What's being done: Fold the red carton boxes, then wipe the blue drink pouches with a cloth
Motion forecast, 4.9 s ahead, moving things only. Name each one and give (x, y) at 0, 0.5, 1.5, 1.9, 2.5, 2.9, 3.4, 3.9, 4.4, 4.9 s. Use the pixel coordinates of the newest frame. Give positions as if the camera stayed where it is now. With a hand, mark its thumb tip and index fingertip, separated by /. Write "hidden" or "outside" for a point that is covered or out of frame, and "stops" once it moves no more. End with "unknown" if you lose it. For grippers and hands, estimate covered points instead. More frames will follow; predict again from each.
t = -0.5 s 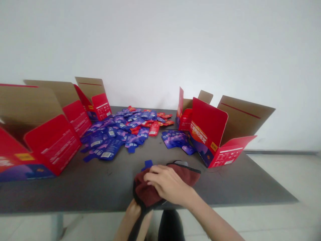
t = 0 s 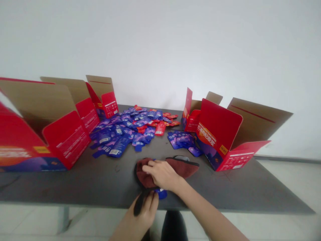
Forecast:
maroon and grey cloth: (166, 171) (169, 183) (159, 169) (159, 147) (171, 182) (166, 184) (174, 196) (173, 170) (169, 173) (171, 195)
blue drink pouch: (161, 192) (159, 165) (164, 192) (160, 178) (157, 181) (154, 184) (157, 159) (159, 174) (158, 174) (160, 181)
left hand: (147, 205)/(159, 194) (146, 203)/(164, 194) (147, 202)/(159, 192) (149, 198)/(160, 190) (152, 197)/(160, 193) stops
right hand: (150, 172)/(145, 172) (157, 183)/(151, 183) (149, 172)/(148, 172) (162, 139)/(161, 140) (167, 147)/(164, 136) (154, 173)/(156, 169) (160, 173)/(162, 176) (162, 153)/(162, 153) (157, 157)/(157, 157) (155, 177)/(153, 171)

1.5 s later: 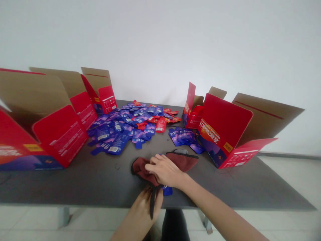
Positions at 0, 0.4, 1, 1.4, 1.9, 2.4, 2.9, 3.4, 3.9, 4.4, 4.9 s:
maroon and grey cloth: (161, 167) (162, 145) (175, 181) (169, 183) (178, 195) (176, 168) (171, 171) (175, 194) (170, 166) (175, 183) (178, 195)
blue drink pouch: (167, 190) (163, 176) (159, 180) (157, 182) (159, 157) (161, 172) (161, 172) (163, 180) (165, 188) (161, 175) (165, 156)
left hand: (150, 201)/(161, 191) (151, 196)/(162, 189) (154, 196)/(163, 192) (156, 197)/(163, 190) (154, 196)/(162, 194) (156, 193)/(165, 190) stops
right hand: (151, 170)/(150, 170) (165, 136)/(164, 138) (170, 145)/(168, 133) (156, 171)/(158, 167) (164, 171)/(165, 174) (164, 150)/(164, 150) (159, 155)/(159, 155) (157, 176)/(155, 169) (163, 144)/(163, 144) (158, 159)/(158, 159) (159, 169)/(159, 170)

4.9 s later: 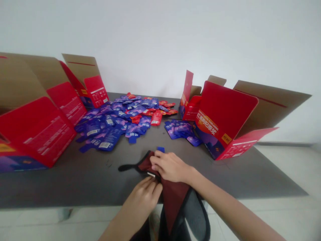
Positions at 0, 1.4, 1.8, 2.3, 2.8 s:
maroon and grey cloth: (175, 191) (175, 185) (170, 169) (169, 184) (172, 169)
blue drink pouch: (160, 151) (158, 169) (153, 163) (159, 149) (157, 161)
left hand: (153, 190)/(161, 188) (149, 182)/(159, 175) (151, 184)/(159, 177) (151, 185)/(158, 178) (153, 185)/(159, 183)
right hand: (154, 165)/(155, 165) (166, 157)/(166, 160) (155, 147)/(154, 146) (150, 163)/(149, 162) (159, 148)/(160, 151)

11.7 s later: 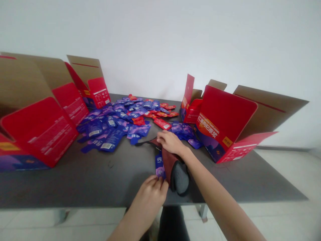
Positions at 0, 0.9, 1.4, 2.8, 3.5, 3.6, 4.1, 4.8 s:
maroon and grey cloth: (172, 166) (174, 168) (172, 176) (194, 166) (195, 171) (194, 176) (167, 185) (173, 194)
blue drink pouch: (160, 166) (160, 167) (159, 169) (157, 165) (155, 160) (154, 158) (151, 144) (154, 155)
left hand: (159, 188)/(165, 186) (159, 186)/(165, 186) (159, 188)/(165, 183) (147, 178)/(148, 165) (144, 176)/(153, 170) (145, 175)/(153, 168) (147, 174)/(151, 174) (150, 187)/(155, 185)
right hand: (160, 139)/(160, 141) (161, 140)/(160, 141) (153, 151)/(152, 150) (204, 127)/(200, 132) (206, 137)/(203, 138) (201, 141)/(197, 143) (148, 156)/(148, 157) (152, 160)/(152, 161)

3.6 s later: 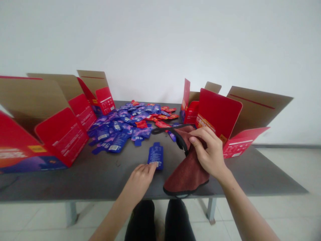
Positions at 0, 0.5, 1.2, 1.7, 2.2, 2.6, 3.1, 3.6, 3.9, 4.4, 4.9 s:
maroon and grey cloth: (187, 166) (168, 180) (172, 186) (169, 162) (174, 177) (176, 167) (169, 164) (174, 182) (167, 159) (175, 176) (167, 157)
blue drink pouch: (156, 157) (153, 144) (155, 154) (158, 164) (159, 166) (161, 163) (158, 163) (159, 168) (158, 163) (159, 168) (157, 163)
left hand: (148, 172)/(155, 166) (150, 172)/(154, 171) (153, 182)/(158, 181) (157, 183)/(162, 177) (158, 183)/(163, 176) (158, 183)/(163, 178) (160, 181)/(164, 179) (160, 182)/(163, 182) (160, 180)/(165, 178) stops
right hand: (192, 137)/(189, 139) (150, 155)/(150, 156) (153, 158)/(153, 158) (157, 138)/(157, 139) (155, 153)/(155, 153) (161, 143)/(161, 146) (154, 146)/(153, 146) (154, 162)/(154, 163) (154, 140)/(153, 140) (156, 160)/(155, 161) (156, 136)/(155, 136)

